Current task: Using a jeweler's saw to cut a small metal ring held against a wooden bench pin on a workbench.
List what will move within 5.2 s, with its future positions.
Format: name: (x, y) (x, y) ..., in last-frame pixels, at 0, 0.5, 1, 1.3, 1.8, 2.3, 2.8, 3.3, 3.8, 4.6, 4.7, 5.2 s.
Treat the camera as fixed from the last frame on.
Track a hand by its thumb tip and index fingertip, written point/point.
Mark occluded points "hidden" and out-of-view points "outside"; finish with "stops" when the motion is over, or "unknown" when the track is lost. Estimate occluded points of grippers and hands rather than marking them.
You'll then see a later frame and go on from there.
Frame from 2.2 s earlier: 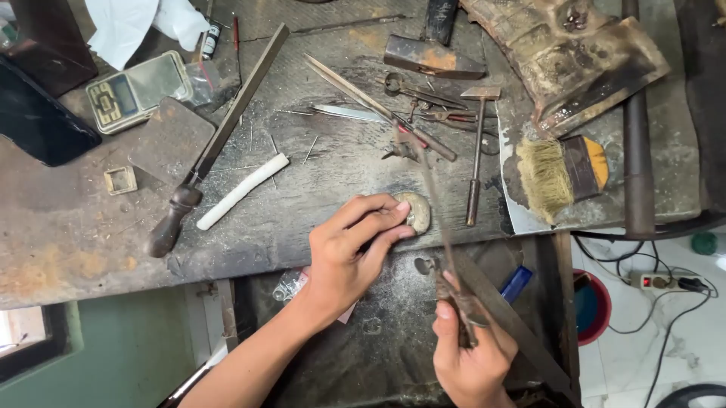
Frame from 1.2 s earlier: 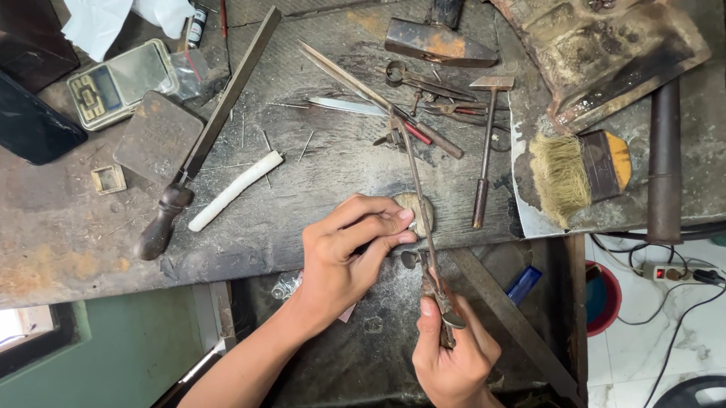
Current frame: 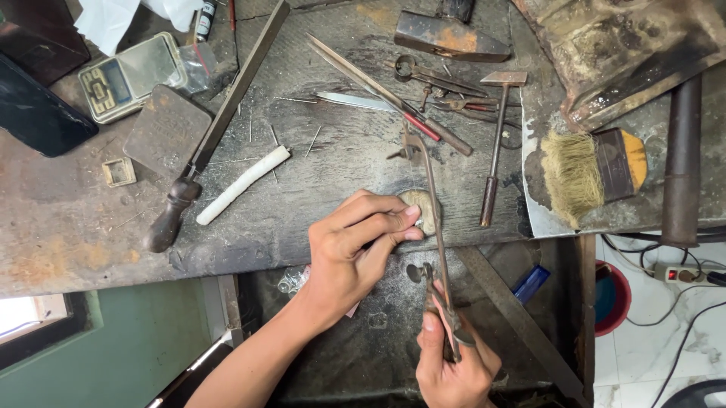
jeweler's saw: (438, 232) (498, 265) (505, 251) (480, 237) (442, 221) (429, 210) (429, 210) (429, 209) (430, 209) (463, 264) (494, 256) (499, 238)
left hand: (418, 225)/(416, 221) (419, 224)/(411, 229) (418, 228)/(401, 223) (428, 235)/(407, 227) (415, 228)/(414, 217) (410, 223)/(413, 216) (414, 225)/(413, 216) (414, 225)/(411, 223) (411, 221)/(412, 220) (411, 219)/(411, 221) (415, 219)/(416, 210) (422, 224)/(408, 223)
right hand: (430, 316)/(434, 300) (459, 336)/(463, 310) (470, 330)/(471, 301) (457, 321)/(461, 296) (441, 311)/(445, 290) (432, 301)/(440, 281) (429, 303)/(432, 305) (430, 302)/(434, 287) (428, 301)/(432, 284) (439, 344)/(440, 321) (454, 336)/(463, 310) (468, 319)/(469, 295)

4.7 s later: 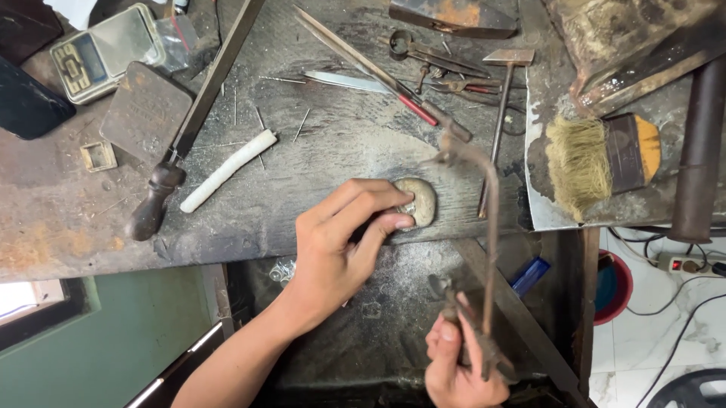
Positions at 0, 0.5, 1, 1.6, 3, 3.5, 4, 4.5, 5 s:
jeweler's saw: (491, 249) (496, 232) (470, 218) (467, 191) (478, 191) (482, 206) (481, 206) (479, 226) (511, 235)
left hand: (406, 212)/(407, 202) (413, 217)/(398, 216) (413, 230)/(403, 208) (403, 218)/(405, 199) (396, 213)/(403, 207) (398, 212)/(405, 208) stops
right hand: (446, 331)/(457, 304) (460, 315)/(462, 291) (446, 309)/(453, 286) (434, 293)/(436, 265) (431, 302)/(431, 269) (431, 308)/(431, 281) (434, 309)/(433, 278) (431, 325)/(435, 297) (448, 328)/(457, 299)

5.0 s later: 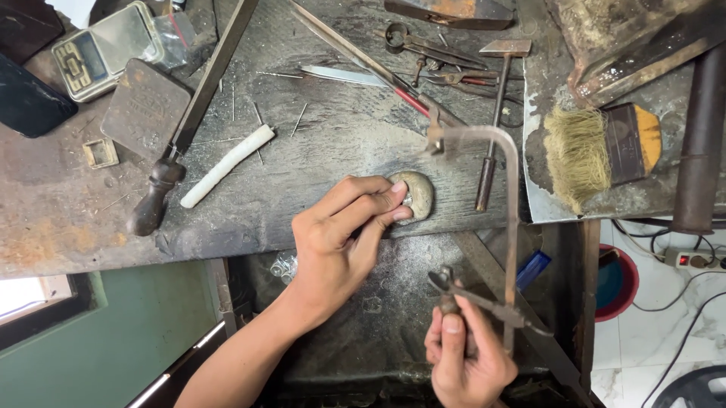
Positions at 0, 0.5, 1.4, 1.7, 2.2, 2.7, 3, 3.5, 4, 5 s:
jeweler's saw: (512, 227) (541, 212) (416, 203) (422, 196) (418, 194) (417, 190) (417, 190) (411, 200) (417, 204) (413, 192)
small silver ring: (406, 199) (399, 200) (397, 205) stops
left hand: (400, 203)/(405, 196) (396, 207)/(395, 197) (394, 211)/(391, 205) (386, 204)/(387, 212) (387, 206)/(383, 213) (384, 206)/(389, 210) (381, 205)/(389, 209) (380, 203)/(390, 208) (381, 204)/(389, 210) (390, 207)/(390, 207)
right hand: (449, 320)/(457, 292) (469, 307)/(493, 270) (436, 291)/(445, 266) (433, 287)/(441, 262) (432, 287)/(443, 265) (433, 283)/(443, 257) (431, 282)/(443, 256) (432, 283)/(443, 256) (437, 287)/(448, 266) (433, 284)/(441, 260)

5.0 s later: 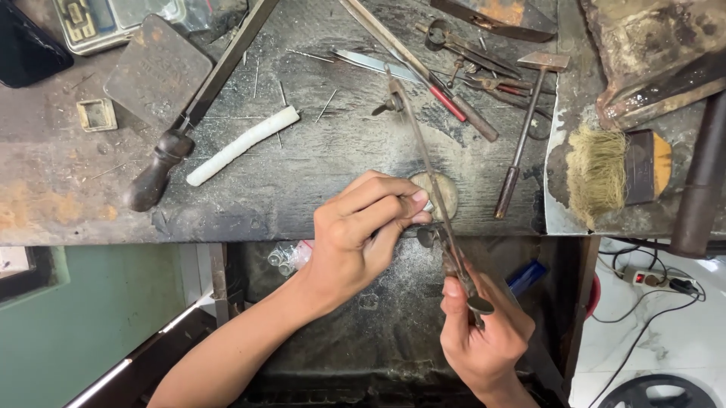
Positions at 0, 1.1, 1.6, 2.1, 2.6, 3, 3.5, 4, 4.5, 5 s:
jeweler's saw: (436, 193) (435, 202) (462, 250) (439, 190) (436, 188) (434, 198) (459, 248) (448, 198) (435, 193) (446, 228)
right hand: (450, 286)/(457, 263) (448, 288)/(458, 264) (467, 321)/(466, 303) (456, 290)/(461, 266) (453, 287)/(460, 260) (455, 292)/(459, 267) (464, 318)/(470, 302) (458, 292)/(466, 272) (452, 285)/(460, 261) (455, 306)/(460, 285)

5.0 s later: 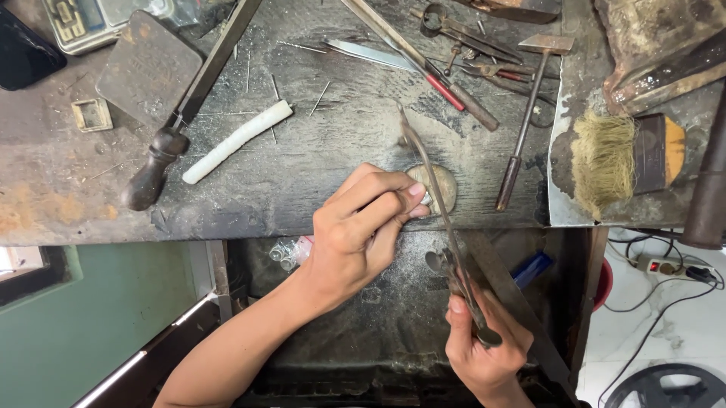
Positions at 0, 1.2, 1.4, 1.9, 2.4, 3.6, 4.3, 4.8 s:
jeweler's saw: (446, 221) (433, 185) (433, 190) (462, 243) (439, 192) (467, 240) (434, 189) (437, 199)
right hand: (455, 300)/(461, 279) (454, 280)/(460, 255) (454, 283)/(461, 258) (465, 312)/(470, 293) (463, 282)/(471, 265) (469, 305)/(475, 291) (458, 279)/(468, 260) (459, 286)/(466, 265)

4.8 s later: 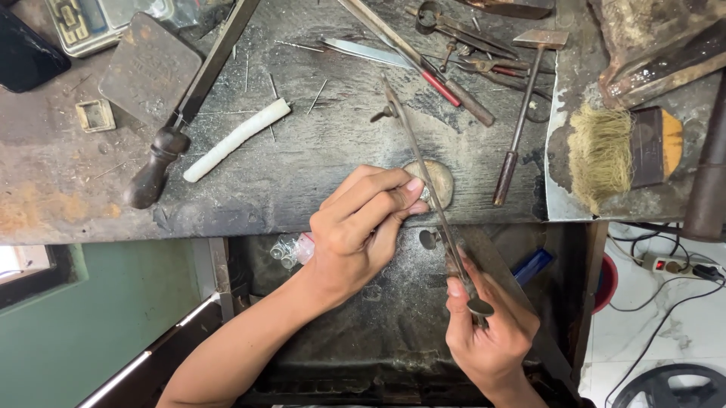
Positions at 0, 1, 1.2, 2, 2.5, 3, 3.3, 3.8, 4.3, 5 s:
jeweler's saw: (433, 195) (459, 199) (454, 191) (451, 184) (459, 180) (458, 179) (455, 178) (457, 191) (469, 237) (490, 210)
small silver ring: (423, 194) (426, 198) (426, 197) (422, 195) (424, 195) (426, 196) (427, 196) (426, 195) (427, 194) (395, 177)
left hand: (417, 194)/(414, 194) (422, 196)/(415, 200) (418, 197)/(414, 198) (421, 200)/(412, 194) (415, 194)/(419, 186) (406, 200)/(420, 188) (404, 200)/(421, 188) (404, 198)/(421, 185) (406, 195)/(423, 184) (394, 186)/(387, 163)
right hand: (455, 281)/(462, 261) (471, 293)/(476, 276) (468, 289)/(472, 264) (467, 281)/(469, 258) (467, 282)/(469, 263) (464, 282)/(464, 260) (467, 281)/(466, 261) (467, 292)/(462, 268) (462, 318)/(462, 297) (472, 307)/(473, 287)

